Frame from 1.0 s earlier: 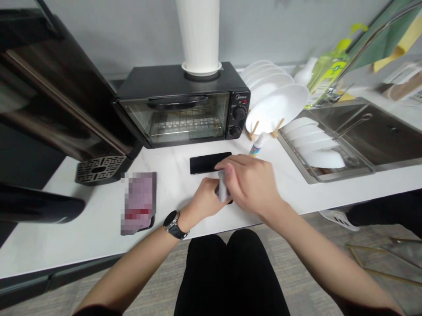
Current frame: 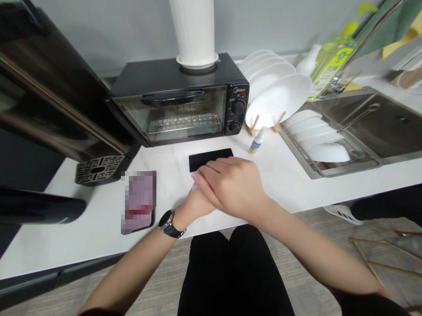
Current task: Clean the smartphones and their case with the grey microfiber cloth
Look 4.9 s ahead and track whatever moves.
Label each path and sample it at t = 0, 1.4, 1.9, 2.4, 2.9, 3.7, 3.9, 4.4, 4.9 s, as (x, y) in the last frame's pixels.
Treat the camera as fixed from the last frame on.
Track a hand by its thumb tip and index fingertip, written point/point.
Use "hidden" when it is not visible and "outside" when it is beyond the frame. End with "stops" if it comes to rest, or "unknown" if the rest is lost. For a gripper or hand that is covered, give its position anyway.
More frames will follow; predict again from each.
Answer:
grey smartphone in a black-edged case: hidden (235, 190) (236, 187) (235, 190) (218, 198) (232, 189) (227, 194) (226, 195) (214, 198)
grey microfiber cloth: (196, 186) (230, 189) (218, 196) (212, 203) (239, 189) (227, 191) (246, 186) (250, 185) (253, 183)
left hand: (225, 186)/(222, 188) (208, 201)/(212, 208) (207, 202)/(208, 209) (208, 202)/(209, 210) (212, 201)/(213, 206) (207, 198)/(208, 211) (217, 200)/(218, 199) (215, 199)/(218, 201) (210, 200)/(214, 206)
right hand: (200, 173)/(211, 181) (205, 202)/(200, 189) (208, 199)/(206, 183) (217, 194)/(215, 180) (227, 187)/(222, 177) (194, 203)/(192, 186) (240, 175)/(235, 179) (236, 182)/(233, 189) (218, 189)/(216, 193)

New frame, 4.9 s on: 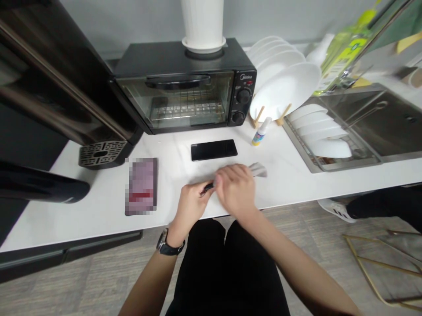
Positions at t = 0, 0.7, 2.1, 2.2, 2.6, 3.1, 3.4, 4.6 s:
grey smartphone in a black-edged case: (214, 185) (222, 184) (227, 182) (215, 184) (220, 184) (210, 185) (225, 182) (232, 178)
grey microfiber cloth: (254, 171) (247, 174) (246, 172) (251, 170) (249, 174) (252, 171) (256, 170) (232, 177)
left hand: (211, 187)/(214, 193) (213, 187)/(215, 191) (216, 186)/(218, 185) (212, 185)/(214, 191) (213, 187)/(215, 191) (210, 186)/(211, 194) (214, 186)/(216, 188) (207, 184)/(207, 192)
right hand: (218, 175)/(217, 180) (226, 175)/(229, 175) (242, 165)/(235, 167) (222, 173)/(217, 174) (227, 171)/(222, 172) (217, 174)/(215, 176) (233, 170)/(230, 171) (202, 178)/(206, 177)

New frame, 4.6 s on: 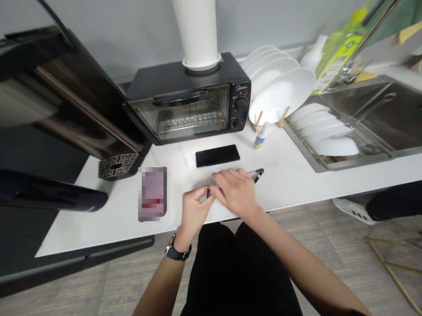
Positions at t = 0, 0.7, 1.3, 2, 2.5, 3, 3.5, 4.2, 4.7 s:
grey smartphone in a black-edged case: (235, 183) (225, 175) (229, 173) (224, 177) (223, 183) (227, 189) (233, 190) stops
grey microfiber cloth: (234, 182) (230, 170) (235, 166) (259, 170) (270, 171) (243, 187) (227, 185) (225, 186) (245, 180)
left hand: (212, 189)/(212, 196) (221, 175)/(226, 186) (222, 175)/(226, 187) (221, 176)/(225, 184) (237, 200)/(240, 184) (223, 199)/(222, 172) (212, 201)/(207, 169) (211, 203)/(209, 171) (221, 207)/(212, 170)
right hand: (206, 184)/(210, 182) (220, 169)/(217, 165) (219, 175)/(219, 153) (230, 177)/(221, 155) (265, 169)/(268, 165) (256, 193)/(239, 184) (214, 201)/(208, 180) (212, 201)/(211, 181) (242, 203)/(247, 179)

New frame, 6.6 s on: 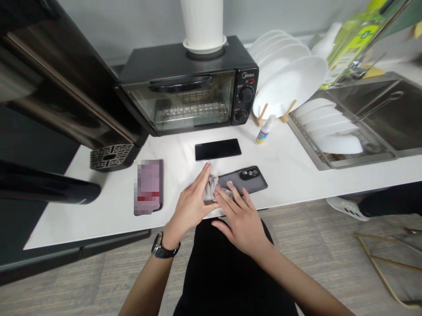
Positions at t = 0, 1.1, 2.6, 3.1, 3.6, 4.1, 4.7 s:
grey microfiber cloth: (214, 189) (223, 184) (222, 180) (251, 179) (222, 187) (238, 179) (254, 173)
left hand: (218, 201)/(210, 164) (220, 201)/(211, 164) (218, 198)/(208, 163) (217, 207)/(221, 166) (210, 203)/(211, 167) (218, 202)/(220, 165) (216, 195)/(214, 169)
right hand: (211, 222)/(213, 194) (213, 197)/(222, 170) (210, 196)/(223, 170) (246, 197)/(249, 174) (214, 219)/(205, 202) (214, 193)/(224, 172) (243, 190)/(254, 167)

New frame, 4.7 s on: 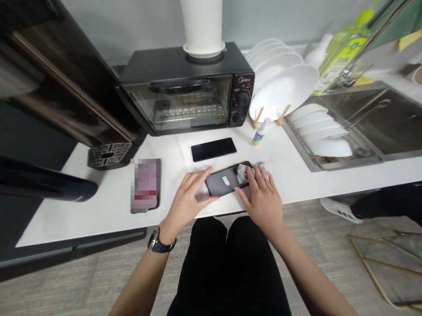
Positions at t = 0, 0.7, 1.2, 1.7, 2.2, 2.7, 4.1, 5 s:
grey microfiber cloth: (249, 173) (215, 174) (241, 176) (247, 179) (217, 187) (214, 174) (245, 167) (220, 181)
left hand: (213, 194)/(211, 168) (204, 192)/(202, 162) (216, 199)/(208, 163) (217, 199)/(208, 162) (213, 197)/(206, 162) (209, 195)/(206, 163) (216, 198)/(204, 160) (210, 196)/(204, 162)
right hand: (238, 189)/(249, 167) (201, 190)/(205, 169) (228, 191)/(236, 170) (241, 199)/(246, 175) (215, 214)/(211, 190) (185, 207)/(203, 173) (234, 187)/(241, 162) (202, 204)/(203, 182)

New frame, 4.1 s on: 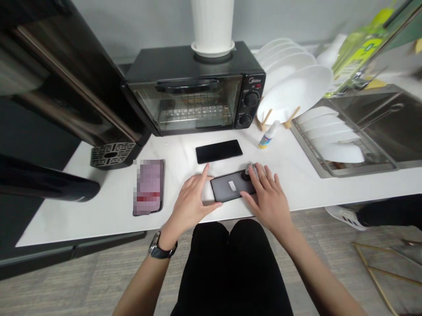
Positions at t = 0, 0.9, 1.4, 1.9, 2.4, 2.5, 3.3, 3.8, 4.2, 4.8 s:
grey microfiber cloth: (252, 170) (225, 184) (228, 179) (230, 172) (258, 174) (246, 170) (219, 179) (220, 178) (251, 173) (256, 174)
left hand: (221, 202)/(210, 162) (214, 200)/(210, 164) (212, 198)/(210, 164) (214, 198)/(212, 164) (220, 198)/(216, 165) (217, 196)/(216, 165) (209, 195)/(212, 164) (213, 196)/(212, 163) (219, 196)/(216, 163) (219, 196)/(213, 161)
right hand: (240, 191)/(248, 166) (206, 209)/(208, 185) (207, 195)/(210, 173) (214, 196)/(223, 171) (245, 193)/(253, 170) (227, 188)/(232, 169) (210, 198)/(210, 172) (207, 204)/(208, 178) (246, 190)/(251, 169) (250, 195)/(252, 173)

